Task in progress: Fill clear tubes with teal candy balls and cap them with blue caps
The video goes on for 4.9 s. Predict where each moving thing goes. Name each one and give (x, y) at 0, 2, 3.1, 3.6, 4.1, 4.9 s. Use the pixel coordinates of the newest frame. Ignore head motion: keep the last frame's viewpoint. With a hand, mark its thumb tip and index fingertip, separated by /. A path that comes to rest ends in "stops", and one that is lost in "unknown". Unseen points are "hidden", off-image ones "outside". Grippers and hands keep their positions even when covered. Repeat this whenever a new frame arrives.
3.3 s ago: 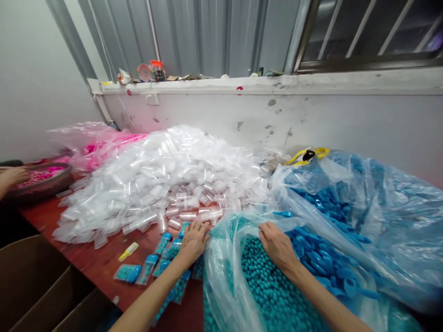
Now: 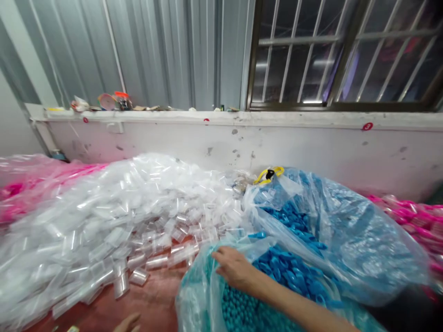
handful of empty clear tubes: hidden (230, 222) (226, 270) (230, 268) hidden hidden
handful of empty clear tubes: hidden hidden hidden (216, 218) (228, 236) (236, 271)
teal candy bag: (235, 295) outside stops
right hand: (216, 266)/(210, 259) (238, 208)/(236, 204) (249, 264)/(246, 269) (226, 212)/(226, 210) (228, 218)/(225, 221) (249, 283)/(239, 273)

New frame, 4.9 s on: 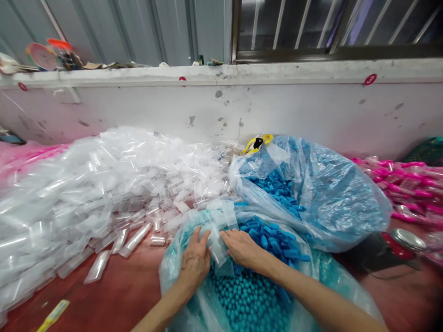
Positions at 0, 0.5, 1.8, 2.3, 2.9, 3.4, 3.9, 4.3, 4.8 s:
handful of empty clear tubes: (218, 240) (222, 244) (221, 255) (231, 262) (223, 263) (224, 281) (223, 271) (222, 267) (233, 307)
left hand: (204, 249)/(209, 232) (224, 271)/(238, 248) (222, 254)/(229, 249) (214, 244)/(213, 222) (219, 281)/(223, 277) (226, 249)/(224, 248) (208, 242)/(210, 232) (207, 239)/(210, 223) (223, 237)/(226, 238)
right hand: (230, 249)/(221, 241) (239, 261)/(234, 266) (241, 253)/(237, 256) (242, 242)/(240, 226) (247, 274)/(243, 281) (231, 247)/(232, 248) (226, 232)/(223, 233) (222, 246)/(219, 240) (226, 246)/(223, 241)

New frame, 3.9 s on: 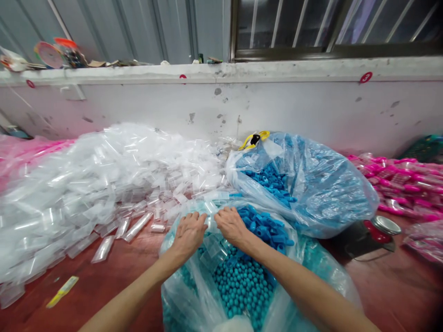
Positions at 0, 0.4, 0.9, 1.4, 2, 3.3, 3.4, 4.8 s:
clear plastic tube: hidden hidden (218, 224) (226, 231) (226, 238) (240, 245) (240, 247) hidden
left hand: (204, 227)/(207, 219) (204, 225)/(207, 211) (217, 221)/(221, 223) (229, 221)/(224, 227) (226, 217)/(225, 227) (218, 202)/(212, 200) (221, 208)/(213, 199) (249, 279)/(245, 279)
right hand: (221, 218)/(218, 220) (217, 232)/(214, 226) (220, 230)/(218, 226) (230, 233)/(235, 240) (228, 232)/(229, 242) (241, 243)/(243, 254) (241, 243)/(242, 253) (257, 249)/(251, 253)

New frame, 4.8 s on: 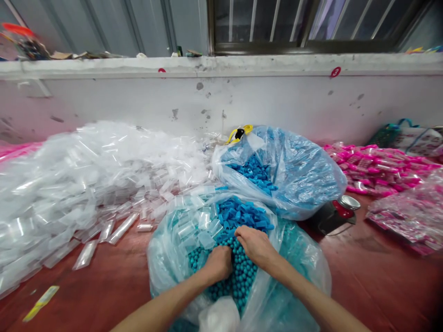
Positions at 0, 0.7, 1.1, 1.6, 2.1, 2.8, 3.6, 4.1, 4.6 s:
clear candy tube: hidden (219, 255) (217, 255) (213, 252) (205, 257) (214, 258) (216, 259) (214, 252) (216, 261)
blue cap: hidden hidden (220, 243) (233, 241) (227, 243) (217, 245) (217, 245) (216, 241) (212, 243)
left hand: (234, 263)/(231, 264) (224, 246)/(224, 249) (223, 245)/(223, 242) (220, 248)/(217, 240) (213, 245)/(211, 240) (221, 250)/(219, 243) (221, 246)/(219, 240) (222, 247)/(220, 236) (220, 244)/(220, 240)
right hand: (240, 236)/(235, 239) (226, 232)/(226, 235) (230, 252)/(218, 242) (235, 241)/(228, 231) (236, 247)/(230, 248) (226, 250)/(214, 239) (228, 252)/(216, 252) (224, 239)/(223, 232) (209, 275)/(209, 236)

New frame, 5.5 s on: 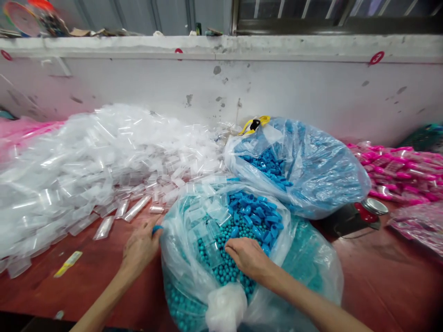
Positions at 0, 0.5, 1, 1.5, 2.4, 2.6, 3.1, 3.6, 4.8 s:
clear candy tube: (154, 233) (138, 250) stops
blue cap: (157, 228) (126, 254) stops
clear candy tube: (215, 255) (220, 247) (232, 238) (243, 230) (236, 237) (236, 220) (238, 227) (236, 239) (233, 245)
left hand: (157, 227)/(158, 218) (221, 254)/(216, 255) (232, 243)/(232, 238) (251, 231)/(251, 233) (237, 246)/(235, 246) (244, 242)/(243, 241) (241, 228)/(239, 230) (244, 236)/(241, 224) (240, 235)/(237, 227)
right hand: (228, 248)/(229, 258) (231, 241)/(231, 243) (250, 224)/(245, 226) (257, 217)/(250, 211) (261, 221)/(258, 222) (256, 222)/(252, 218) (267, 216)/(261, 209) (246, 231)/(234, 227) (244, 237)/(235, 234)

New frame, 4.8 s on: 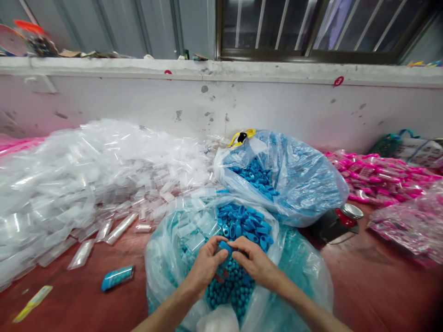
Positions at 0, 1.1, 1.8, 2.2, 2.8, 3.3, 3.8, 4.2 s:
clear candy tube: (222, 262) (221, 256) (221, 255) (221, 258) (144, 247) (123, 242) stops
blue cap: (225, 247) (222, 246) (222, 244) (222, 249) (151, 239) (112, 246) stops
left hand: (230, 250)/(227, 242) (229, 252)/(226, 240) (228, 254)/(225, 236) (228, 252)/(228, 249) (152, 243)/(153, 232) (187, 248)/(194, 240) (213, 273)/(218, 270) (238, 262)/(244, 252)
right hand: (233, 253)/(225, 250) (221, 280)/(222, 236) (223, 277)/(225, 237) (221, 275)/(220, 246) (227, 259)/(222, 245) (202, 238)/(198, 238) (239, 251)/(233, 249) (257, 239)/(250, 236)

